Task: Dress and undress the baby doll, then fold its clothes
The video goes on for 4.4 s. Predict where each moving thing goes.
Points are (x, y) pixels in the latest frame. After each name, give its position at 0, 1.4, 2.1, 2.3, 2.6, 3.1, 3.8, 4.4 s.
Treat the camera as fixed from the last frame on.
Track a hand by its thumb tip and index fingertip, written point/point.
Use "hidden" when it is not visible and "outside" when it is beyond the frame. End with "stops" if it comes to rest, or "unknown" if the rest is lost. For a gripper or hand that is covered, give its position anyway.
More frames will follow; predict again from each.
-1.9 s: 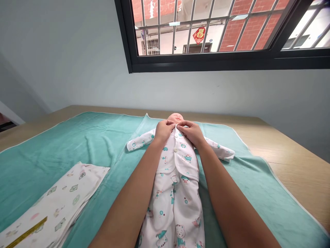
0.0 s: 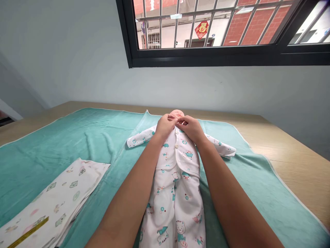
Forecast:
left hand: (178, 120)/(175, 119) (175, 125)/(171, 119) (176, 125)/(174, 121) (175, 125)/(173, 121) (179, 123)/(175, 119) (178, 125)/(173, 119) (176, 126)/(172, 121) (175, 127)/(174, 123)

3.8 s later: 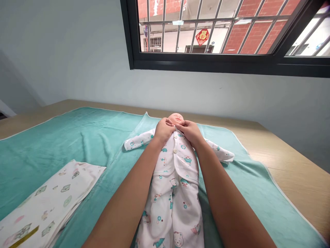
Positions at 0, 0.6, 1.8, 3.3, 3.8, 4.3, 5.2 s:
left hand: (175, 130)/(172, 124) (175, 131)/(173, 127) (174, 127)/(174, 123) (134, 142)/(134, 139) (127, 138)/(124, 141) (121, 136)/(120, 134) (139, 139)/(138, 130)
right hand: (176, 125)/(177, 127) (175, 126)/(180, 128) (177, 123)/(179, 126) (214, 150)/(217, 146) (229, 154)/(231, 163) (228, 152)/(230, 153) (230, 154)/(227, 146)

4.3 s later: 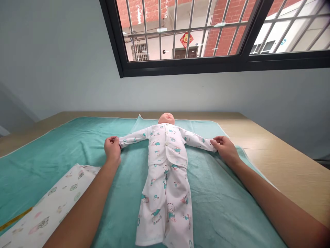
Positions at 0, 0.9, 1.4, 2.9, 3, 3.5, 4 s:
baby doll in white and teal printed pajamas: (167, 162) (167, 162) (167, 161) (165, 167) (164, 168) (165, 171) (167, 164)
left hand: (119, 138)/(117, 137) (135, 138)/(133, 131) (136, 145)/(131, 136) (132, 244)/(142, 247) outside outside/(168, 247) (160, 197)/(167, 187)
right hand: (211, 140)/(214, 140) (211, 141)/(210, 135) (207, 146)/(203, 136) outside outside outside (171, 206)/(164, 201)

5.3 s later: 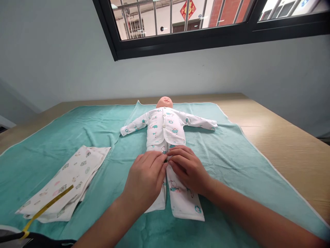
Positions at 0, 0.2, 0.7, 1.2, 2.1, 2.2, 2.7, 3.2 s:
left hand: (165, 164)/(168, 159) (172, 171)/(174, 167) (162, 182)/(171, 179) (125, 176)/(134, 176) (136, 128)/(134, 121) (136, 128)/(135, 122) (135, 125)/(141, 120) (151, 127)/(150, 128)
right hand: (172, 162)/(169, 165) (173, 161)/(167, 161) (163, 202)/(166, 205) (168, 235)/(163, 237) (203, 126)/(201, 120) (203, 127)/(201, 121) (208, 124)/(202, 118) (188, 125)/(186, 128)

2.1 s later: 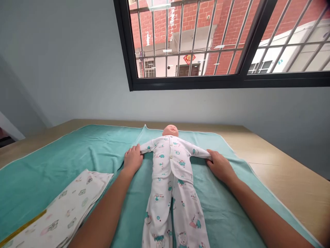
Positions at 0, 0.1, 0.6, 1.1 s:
left hand: (140, 154)/(139, 146) (140, 154)/(139, 147) (140, 152)/(146, 146) (155, 154)/(155, 156)
right hand: (208, 158)/(206, 151) (208, 159)/(205, 152) (214, 157)/(207, 150) (194, 156)/(191, 159)

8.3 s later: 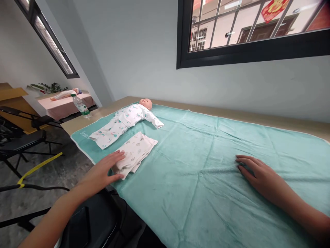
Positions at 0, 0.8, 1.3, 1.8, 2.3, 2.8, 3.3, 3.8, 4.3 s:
folded cream patterned baby clothes: (136, 152) (132, 153) (135, 150) (169, 151) outside outside hidden outside outside
left hand: (122, 168)/(125, 157) (115, 172)/(124, 157) (119, 164)/(132, 160) (149, 159)/(158, 156) (288, 178)/(300, 176) outside outside outside outside
right hand: (239, 167)/(235, 162) (142, 137)/(145, 132) (136, 140)/(141, 138) (179, 139)/(178, 139) outside unknown

